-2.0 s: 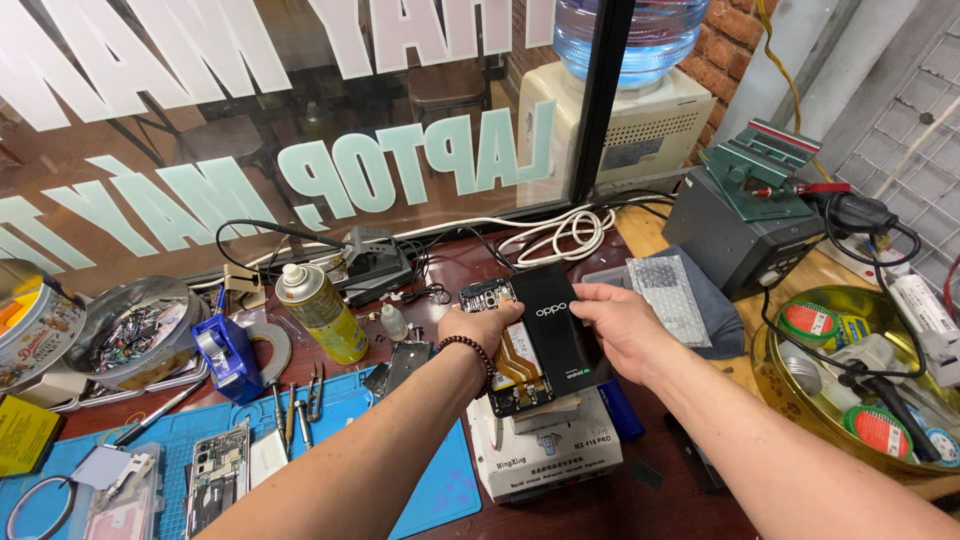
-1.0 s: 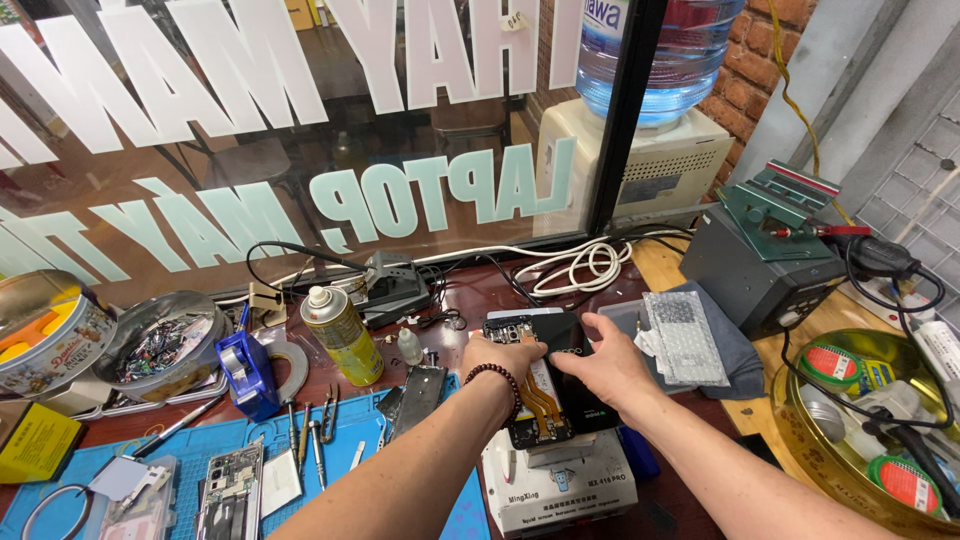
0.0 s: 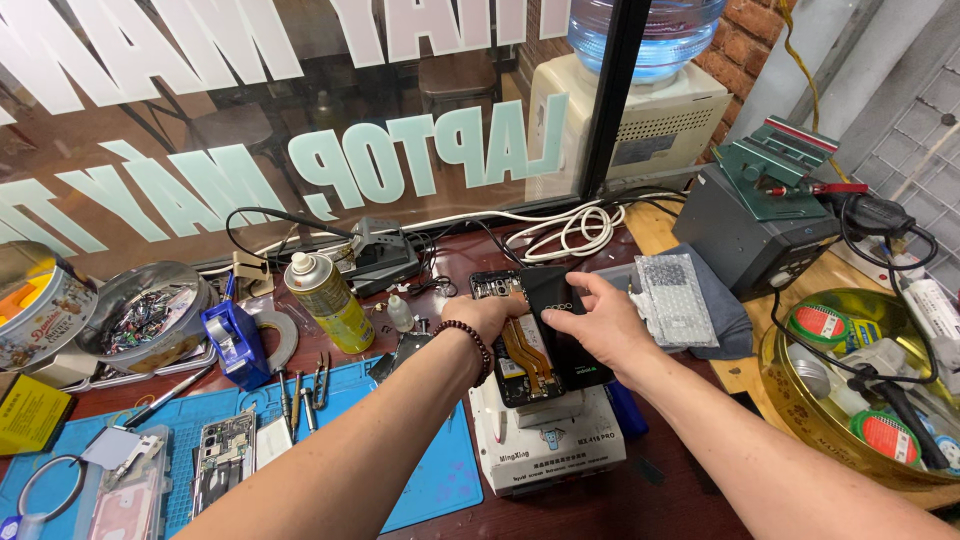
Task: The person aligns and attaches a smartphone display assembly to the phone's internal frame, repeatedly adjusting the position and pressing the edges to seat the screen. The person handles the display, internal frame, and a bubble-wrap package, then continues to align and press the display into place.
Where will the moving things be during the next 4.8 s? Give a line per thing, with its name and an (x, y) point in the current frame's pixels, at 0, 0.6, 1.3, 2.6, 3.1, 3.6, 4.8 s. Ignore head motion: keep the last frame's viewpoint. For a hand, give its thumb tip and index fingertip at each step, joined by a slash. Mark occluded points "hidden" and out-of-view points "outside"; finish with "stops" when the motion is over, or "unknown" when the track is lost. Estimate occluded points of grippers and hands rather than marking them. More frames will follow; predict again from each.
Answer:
black smartphone display: (564, 326) (563, 323) (544, 321) (511, 304) (515, 294) (533, 280) (520, 286)
open phone frame with orange flex cables: (516, 341) (517, 358) (505, 366) (518, 343) (519, 335) (522, 327) (526, 338)
left hand: (522, 304)/(512, 306) (509, 279)/(521, 294) (502, 291)/(502, 305) (455, 321)/(475, 330) (464, 308)/(481, 316) (477, 308)/(491, 312) (470, 293)/(476, 298)
right hand: (549, 318)/(566, 280) (557, 310)/(562, 275) (536, 313)/(526, 270) (570, 303)/(566, 314) (579, 293)/(572, 301) (578, 274)/(578, 282) (587, 297)/(576, 312)

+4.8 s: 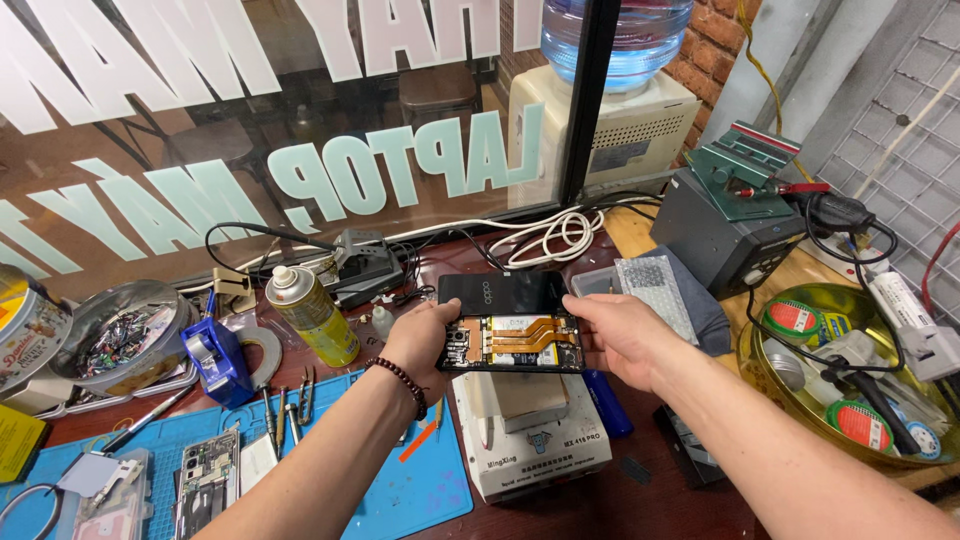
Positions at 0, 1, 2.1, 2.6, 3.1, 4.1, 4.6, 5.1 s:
black smartphone display: (502, 293) (488, 308) (498, 306) (522, 312) (514, 305) (495, 311) stops
open phone frame with orange flex cables: (510, 343) (496, 351) (503, 340) (525, 350) (519, 344) (498, 350) (498, 360) (501, 362)
left hand: (454, 301)/(460, 306) (441, 310)/(453, 319) (456, 312)/(473, 315) (473, 312)/(492, 321) (469, 306)/(484, 315) (447, 314)/(466, 323) (448, 319)/(466, 331) (452, 321)/(465, 331)
right hand: (568, 300)/(558, 315) (551, 314)/(542, 327) (559, 309)/(552, 322) (586, 319)/(574, 331) (577, 311)/(568, 324) (555, 311)/(547, 323) (552, 322)/(544, 333) (554, 324)/(549, 339)

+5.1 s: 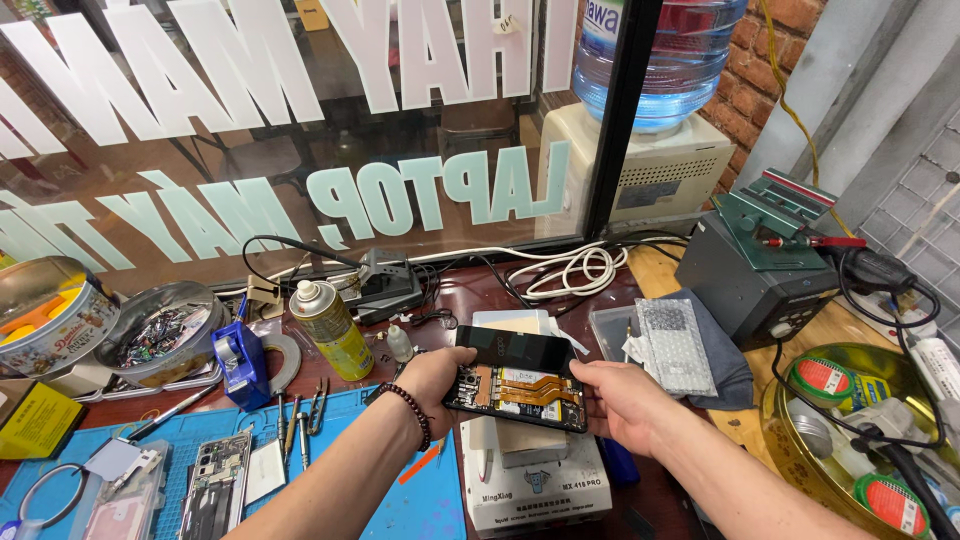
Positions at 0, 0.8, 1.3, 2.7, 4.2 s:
black smartphone display: (513, 349) (511, 346) (511, 345) (511, 342) (537, 339)
open phone frame with orange flex cables: (516, 397) (512, 396) (512, 393) (511, 389) (534, 384)
left hand: (470, 351)/(483, 362) (468, 349)/(479, 361) (468, 346)/(477, 358) (469, 344)/(479, 352) (495, 338)/(501, 347)
right hand: (574, 364)/(568, 379) (573, 363)/(561, 376) (571, 362)/(561, 375) (573, 358)/(563, 370) (597, 355)/(592, 364)

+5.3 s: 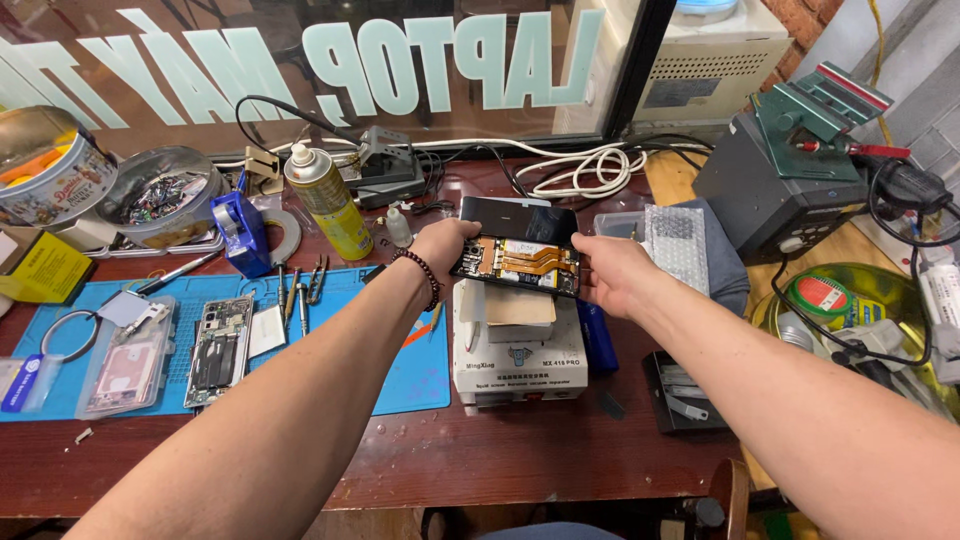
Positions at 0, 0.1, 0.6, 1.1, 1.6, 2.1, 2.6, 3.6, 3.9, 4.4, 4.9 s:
black smartphone display: (518, 220) (517, 220) (538, 227) (532, 225) (519, 226) stops
open phone frame with orange flex cables: (516, 264) (516, 263) (538, 270) (532, 269) (519, 271) stops
left hand: (475, 223)/(481, 234) (477, 222)/(482, 232) (499, 228)/(499, 232) (492, 227)/(498, 235) (479, 232)/(481, 233) stops
right hand: (576, 237)/(570, 245) (577, 236)/(570, 245) (600, 245)/(595, 253) (594, 240)/(587, 247) (581, 240)/(573, 251) (581, 235)/(569, 250) (582, 234)/(568, 249) (577, 240)/(565, 253) stops

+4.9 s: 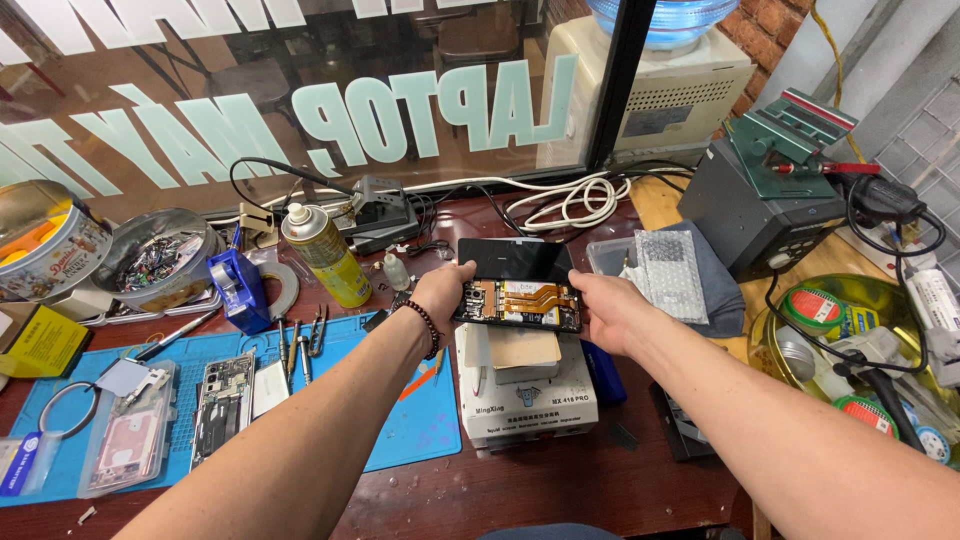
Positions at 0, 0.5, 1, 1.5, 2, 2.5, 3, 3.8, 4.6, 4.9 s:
black smartphone display: (513, 260) (514, 260) (515, 260) (512, 259) (512, 261) (516, 248) (525, 229) (518, 255) stops
open phone frame with orange flex cables: (516, 305) (517, 305) (518, 305) (514, 304) (514, 305) (513, 301) (511, 289) (532, 295) (535, 282) (533, 280)
left hand: (472, 263)/(476, 268) (472, 263)/(477, 268) (472, 262)/(478, 268) (467, 263)/(479, 271) (468, 264)/(475, 269) (465, 259)/(476, 262) (478, 237)/(492, 239) (476, 254)/(487, 262) (474, 261)/(492, 268) (472, 255)/(495, 264)
right hand: (574, 272)/(561, 283) (574, 273)/(562, 284) (574, 273)/(561, 283) (573, 271)/(560, 277) (572, 274)/(559, 281) (576, 269)/(563, 272) (579, 266)/(566, 267) (585, 264)/(576, 256) (587, 253)/(573, 247) (587, 255)/(572, 250)

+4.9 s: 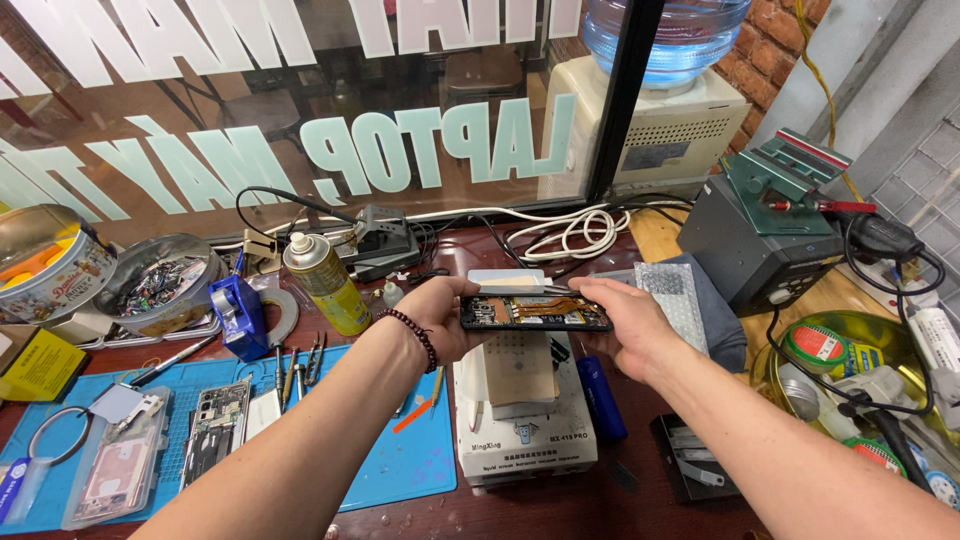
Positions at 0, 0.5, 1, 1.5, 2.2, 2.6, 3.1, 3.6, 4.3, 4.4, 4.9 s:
black smartphone display: (519, 291) (517, 280) (515, 275) (518, 280) (519, 284) (516, 285) (507, 277) (494, 268) (510, 277) stops
left hand: (474, 286)/(496, 295) (479, 278)/(488, 283) (491, 270)/(489, 278) (478, 284)/(493, 291) (473, 294)/(486, 302) (472, 293)/(488, 299) (473, 280)/(484, 284) (469, 271)/(469, 276) (464, 281)/(476, 284) (463, 286)/(477, 289) (473, 287)/(488, 288)
right hand: (588, 289)/(572, 283) (582, 293)/(573, 279) (577, 296)/(566, 287) (586, 286)/(570, 275) (583, 288)/(578, 277) (583, 289)/(574, 287) (575, 277)/(564, 280) (555, 279)/(556, 273) (561, 266)/(545, 261) (557, 265)/(544, 263) (563, 277)/(544, 270)

